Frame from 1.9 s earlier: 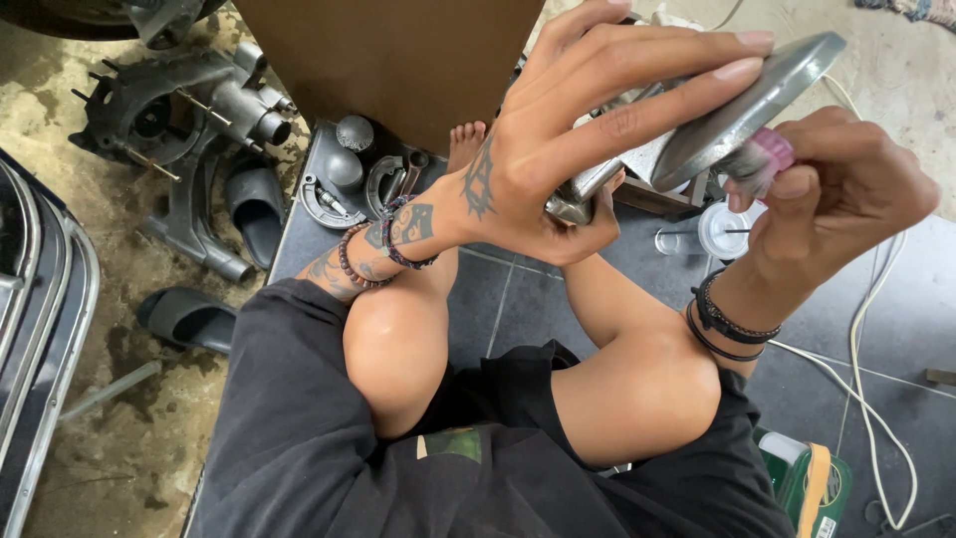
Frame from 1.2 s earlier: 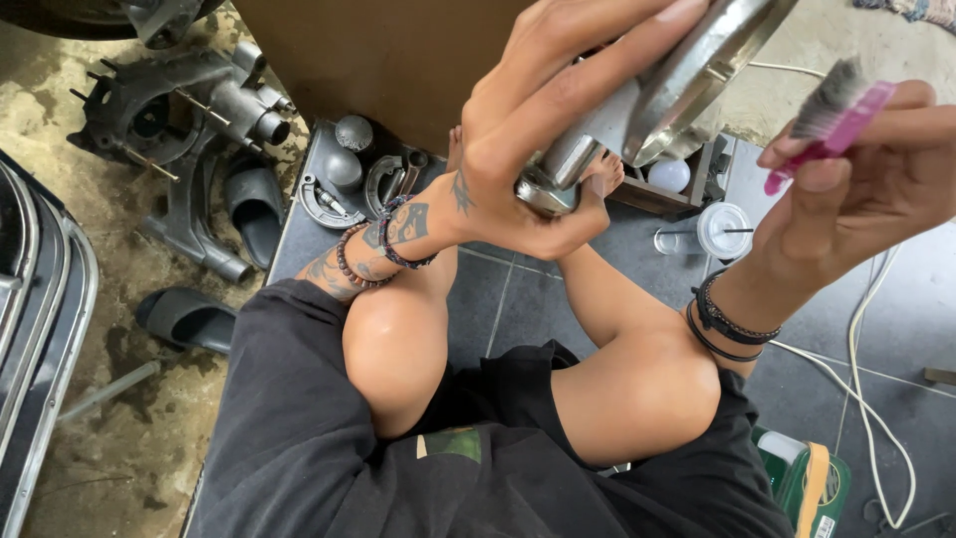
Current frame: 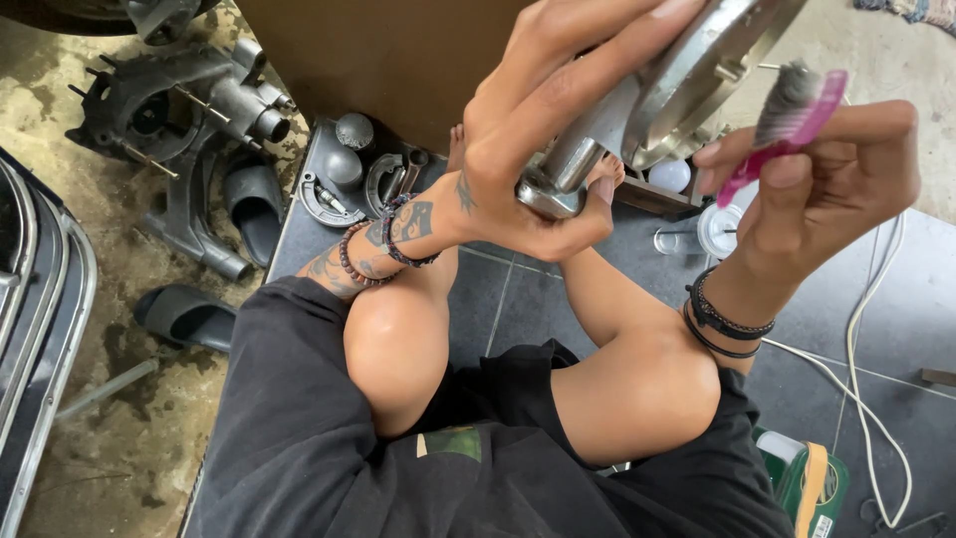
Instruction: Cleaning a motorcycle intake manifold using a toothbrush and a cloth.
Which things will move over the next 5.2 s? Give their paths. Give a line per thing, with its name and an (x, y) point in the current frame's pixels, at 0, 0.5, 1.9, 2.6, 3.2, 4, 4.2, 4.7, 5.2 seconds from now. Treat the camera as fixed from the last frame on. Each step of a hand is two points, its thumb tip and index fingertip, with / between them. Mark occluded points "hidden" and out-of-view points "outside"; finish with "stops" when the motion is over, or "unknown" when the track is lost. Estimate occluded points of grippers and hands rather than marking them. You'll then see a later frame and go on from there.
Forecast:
silver metal intake manifold: (668, 93) (685, 112) (727, 141) (720, 144) (701, 128) (669, 98) (688, 132) (684, 136) (678, 140)
pink toothbrush: (774, 146) (767, 149) (743, 211) (727, 223) (765, 141) (772, 139) (755, 153) (745, 189) (741, 168)
left hand: (616, 170)/(663, 31) (631, 166)/(686, 68) (650, 154)/(727, 102) (657, 158)/(715, 112) (640, 158)/(705, 89) (611, 181)/(636, 20) (637, 208)/(719, 78) (630, 186)/(698, 93) (629, 189)/(704, 98)
right hand: (788, 158)/(811, 124) (788, 163)/(800, 129) (782, 154)/(802, 147) (745, 169)/(762, 155) (739, 159)/(773, 146) (767, 157)/(806, 136) (733, 163)/(776, 151) (688, 178)/(731, 166) (706, 151)/(744, 149)

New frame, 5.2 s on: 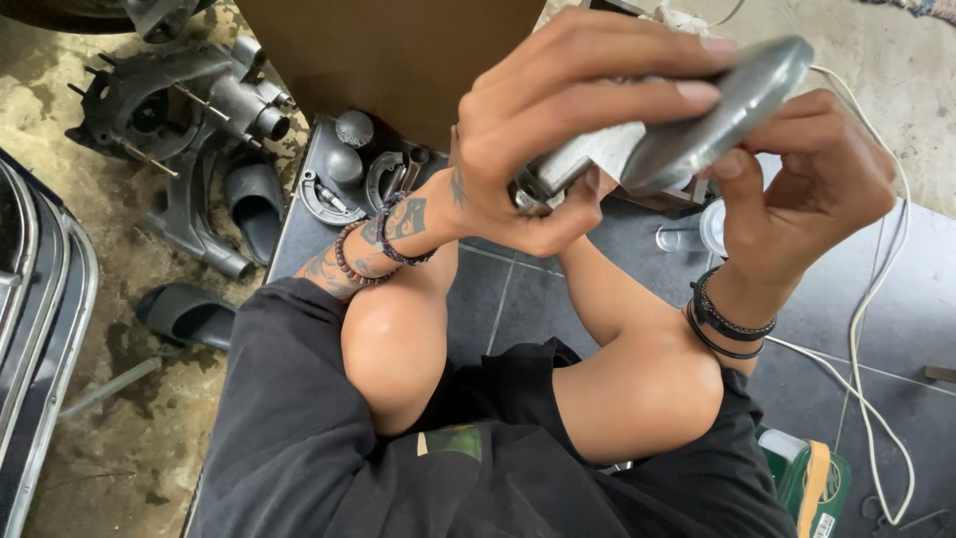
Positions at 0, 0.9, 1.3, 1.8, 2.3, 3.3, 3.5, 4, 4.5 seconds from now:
silver metal intake manifold: (672, 138) (641, 102) (665, 119) (655, 100) (654, 103) (649, 107) (649, 98) (694, 125) (639, 156)
pink toothbrush: (738, 165) (731, 127) (764, 152) (772, 126) (797, 109) (799, 111) (785, 107) (787, 126) (804, 141)
left hand: (624, 187)/(697, 95) (622, 151)/(644, 55) (636, 169)/(693, 85) (617, 156)/(666, 43) (622, 156)/(653, 50) (584, 168)/(655, 60) (586, 156)/(654, 53) (621, 188)/(709, 45) (654, 229)/(707, 66)
right hand: (702, 148)/(740, 146) (714, 156)/(758, 139) (703, 135)/(746, 133) (738, 108)/(788, 113) (779, 110)/(810, 109) (779, 108)/(814, 113) (767, 107)/(800, 110) (776, 129)/(811, 124) (800, 164)/(834, 141)

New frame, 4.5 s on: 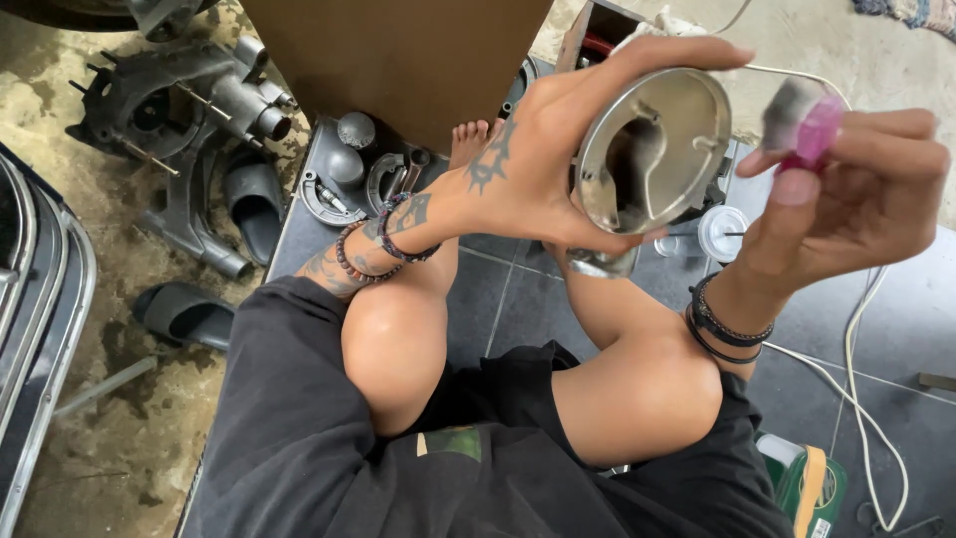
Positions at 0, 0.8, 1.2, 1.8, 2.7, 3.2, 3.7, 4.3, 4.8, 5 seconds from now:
silver metal intake manifold: (645, 157) (629, 151) (622, 138) (628, 150) (627, 143) (633, 155) (630, 152) (632, 116) (626, 105) (637, 126)
pink toothbrush: (810, 143) (643, 217) (637, 204) (644, 158) (745, 205) (780, 173) (774, 162) (737, 186) (705, 193) (714, 185)
left hand: (658, 230)/(715, 67) (680, 177)/(701, 77) (670, 164)/(695, 64) (680, 153)/(711, 75) (662, 120)/(709, 41) (650, 170)/(703, 80) (612, 184)/(677, 89) (660, 152)/(691, 36) (630, 152)/(689, 27) (626, 128)/(707, 42)
right hand: (805, 167)/(840, 144) (637, 237)/(647, 209) (665, 221)/(648, 198) (669, 182)/(664, 158) (692, 200)/(681, 171) (688, 147)/(691, 161) (677, 145)/(681, 150) (704, 168)/(714, 143) (693, 192)/(696, 165) (686, 178)/(682, 150)

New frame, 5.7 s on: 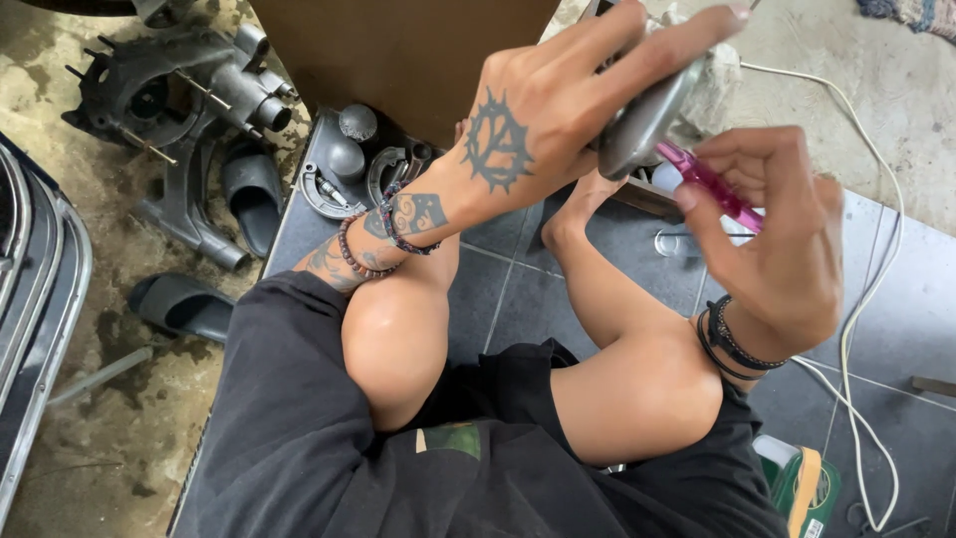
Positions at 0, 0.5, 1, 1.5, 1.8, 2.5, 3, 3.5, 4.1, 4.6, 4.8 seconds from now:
silver metal intake manifold: (645, 120) (641, 118) (644, 148) (648, 188) (644, 177) (649, 170) (646, 172) (645, 158) (647, 176) (647, 178) (650, 183)
pink toothbrush: (714, 187) (673, 199) (806, 230) (799, 209) (802, 196) (819, 268) (826, 264) (823, 250) (788, 257) (795, 255) (789, 260)
left hand: (653, 86)/(727, 14) (638, 119)/(718, 26) (633, 186)/(706, 103) (616, 240)/(715, 157) (615, 231)/(709, 145) (635, 235)/(710, 104) (632, 235)/(711, 135) (633, 231)/(718, 107) (636, 247)/(719, 145) stops
right hand: (685, 194)/(712, 151) (685, 244)/(666, 246) (771, 229)/(786, 201) (764, 232)/(777, 178) (774, 221)/(814, 164) (829, 287)/(855, 265) (844, 292)/(862, 257) (817, 288)/(862, 254) (734, 273)/(794, 235) (742, 279)/(787, 229) (750, 298)/(789, 242)

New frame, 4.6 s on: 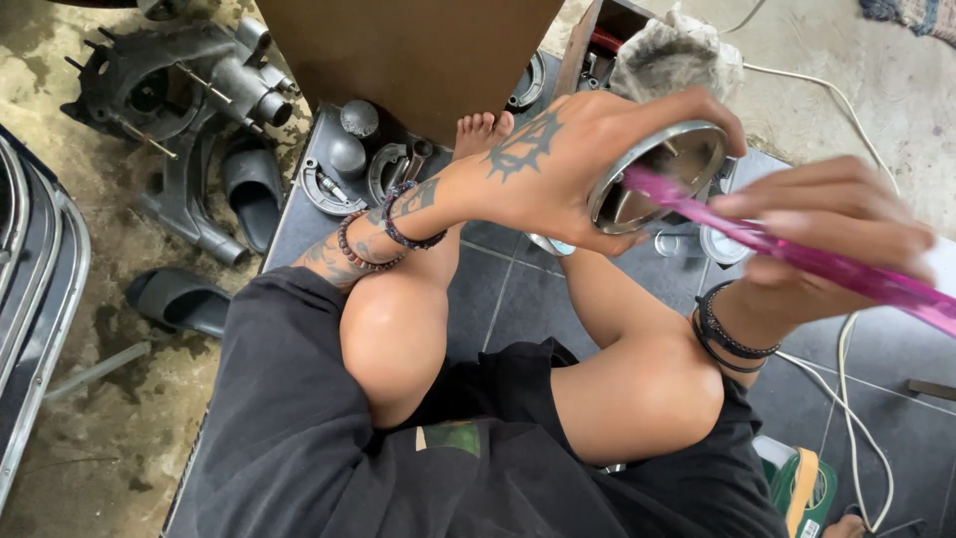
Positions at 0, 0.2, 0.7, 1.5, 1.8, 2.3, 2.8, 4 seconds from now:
silver metal intake manifold: (653, 178) (655, 183) (665, 150) (659, 150) (660, 147) (609, 81) (598, 84) (633, 96)
pink toothbrush: (799, 257) (793, 262) (787, 297) (778, 289) (805, 283) (849, 240) (721, 195) (775, 198)
left hand: (635, 243)/(723, 149) (632, 245)/(724, 149) (680, 192)/(743, 94) (686, 152)/(746, 91) (692, 147)/(744, 85) (662, 144)/(640, 46) (528, 44)/outside (608, 92)/(596, 12)
right hand: (745, 281)/(791, 232) (753, 300)/(793, 244) (707, 258)/(765, 244) (689, 218)/(708, 216) (731, 242)/(746, 227) (812, 294)/(852, 235) (716, 208)/(711, 178) (823, 218)/(788, 182)

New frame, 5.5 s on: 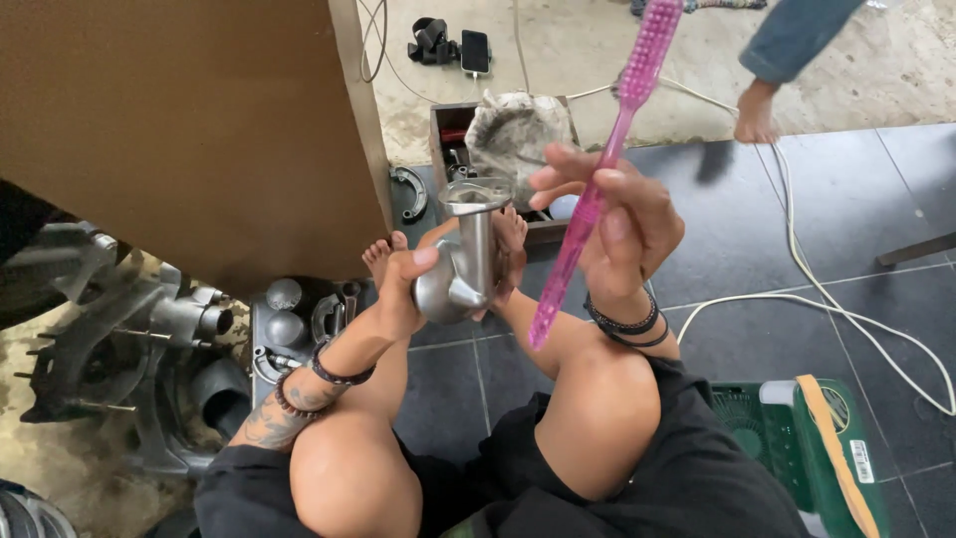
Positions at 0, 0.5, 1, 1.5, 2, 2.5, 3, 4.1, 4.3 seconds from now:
silver metal intake manifold: (463, 262) (431, 242) (393, 197) (351, 185) (325, 203) (324, 208) (393, 198) (325, 210) (322, 207)
pink toothbrush: (603, 172) (500, 241) (496, 229) (479, 233) (471, 240) (463, 214) (463, 207) (454, 243) (458, 217)
left hand: (423, 234)/(516, 253) (396, 230)/(472, 207) (362, 216)/(405, 151) (393, 240)/(351, 152) (379, 246)/(336, 165) (316, 218)/(314, 165) (346, 224)/(380, 172) (263, 202)/(337, 153) (262, 199)/(330, 149)
right hand: (617, 213)/(602, 181) (498, 256)/(513, 218) (510, 236)/(493, 217) (487, 240)/(478, 224) (481, 245)/(474, 235) (478, 213)/(467, 219) (469, 224)/(472, 218) (468, 248)/(449, 244) (464, 221)/(451, 220)

